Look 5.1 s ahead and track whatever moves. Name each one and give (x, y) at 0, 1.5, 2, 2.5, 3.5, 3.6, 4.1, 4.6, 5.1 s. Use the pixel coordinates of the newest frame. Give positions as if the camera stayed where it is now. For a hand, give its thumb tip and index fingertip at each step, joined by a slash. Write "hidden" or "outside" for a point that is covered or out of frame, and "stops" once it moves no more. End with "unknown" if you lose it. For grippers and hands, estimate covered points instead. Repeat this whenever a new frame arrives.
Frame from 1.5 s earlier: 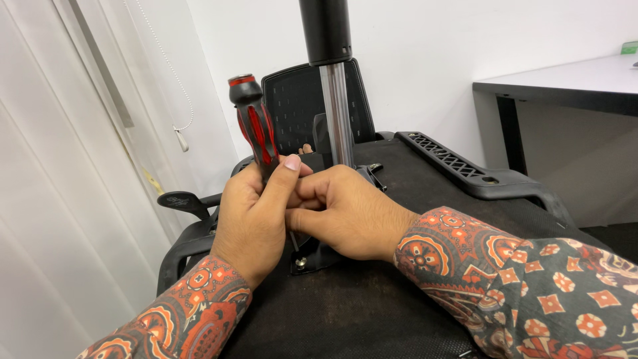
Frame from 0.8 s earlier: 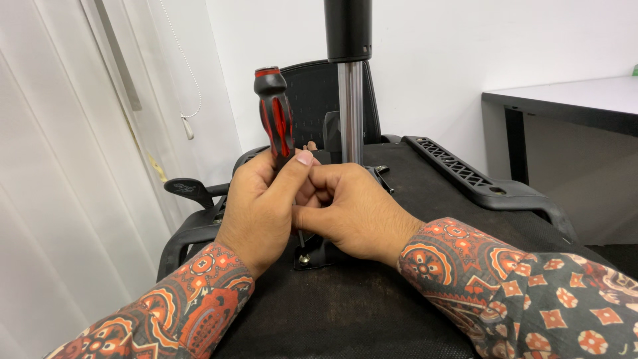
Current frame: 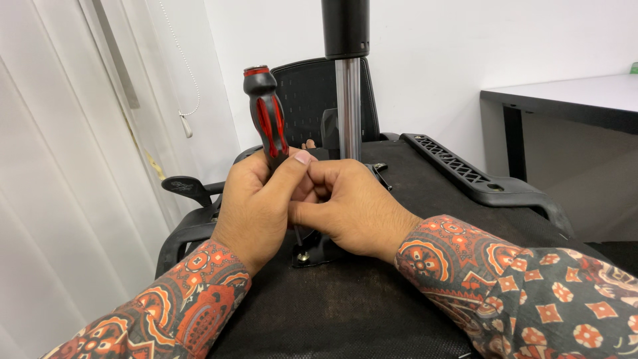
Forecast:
red and black screwdriver: (277, 155) (287, 155) (287, 154) (288, 154) (286, 154) (283, 156) (277, 157) (291, 157) (295, 154)
left hand: (299, 155)/(314, 170) (306, 153)/(284, 129) (304, 154)/(289, 139) (305, 156)/(293, 141) (306, 157)/(302, 166) (308, 155)/(304, 160) (296, 153)/(313, 158) (305, 164)/(314, 177) (297, 160)/(306, 176)
right hand: (288, 209)/(295, 213) (290, 209)/(289, 215) (289, 216)/(297, 218) (289, 221)/(293, 222) (287, 221)/(295, 223) (288, 223)/(291, 224) (291, 231)/(288, 239) (289, 237)/(294, 241) (294, 231)/(290, 241)

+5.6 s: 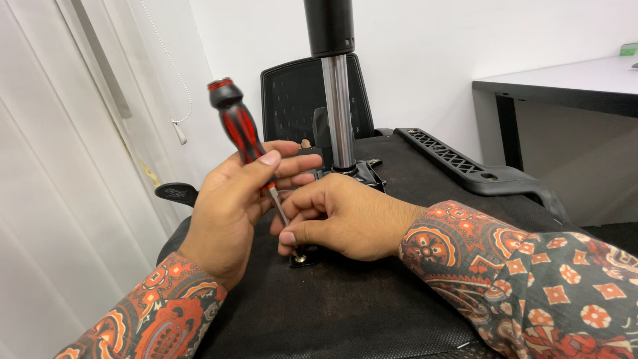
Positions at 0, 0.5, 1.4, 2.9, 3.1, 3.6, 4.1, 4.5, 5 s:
red and black screwdriver: (256, 160) (269, 158) (266, 157) (278, 154) (254, 160) (258, 155) (266, 154) stops
left hand: (276, 150)/(294, 151) (292, 162)/(300, 157) (291, 161)/(290, 149) (283, 161)/(289, 156) (268, 156)/(281, 153) (264, 155)/(280, 152) (273, 154)/(291, 161) (268, 156)/(287, 162) (278, 159)/(299, 172)
right hand: (287, 237)/(278, 236) (288, 237)/(284, 229) (279, 224)/(274, 227) (277, 218)/(273, 228) (278, 222)/(277, 225) (279, 223)/(281, 231) (278, 224)/(278, 233) (282, 230)/(281, 238) (282, 229)/(277, 237)

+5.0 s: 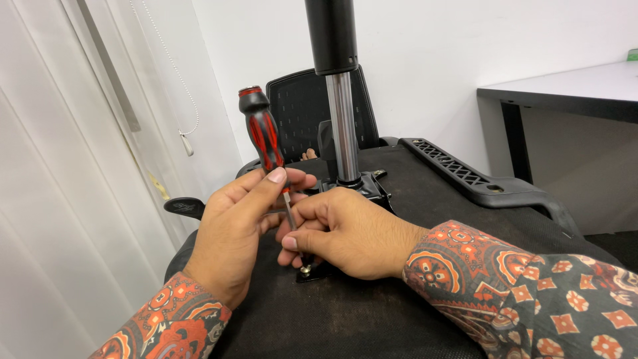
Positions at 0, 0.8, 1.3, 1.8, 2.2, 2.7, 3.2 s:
left hand: (283, 173)/(304, 185) (284, 177)/(298, 186) (287, 178)/(304, 194) (278, 173)/(291, 181) (277, 173)/(292, 180) (288, 178)/(291, 179) (295, 182)/(289, 177)
right hand: (288, 240)/(282, 249) (289, 244)/(286, 246) (289, 244)/(292, 257) (288, 241)/(285, 248) (286, 240)/(284, 246) (287, 245)/(293, 250) (296, 280)/(313, 252)

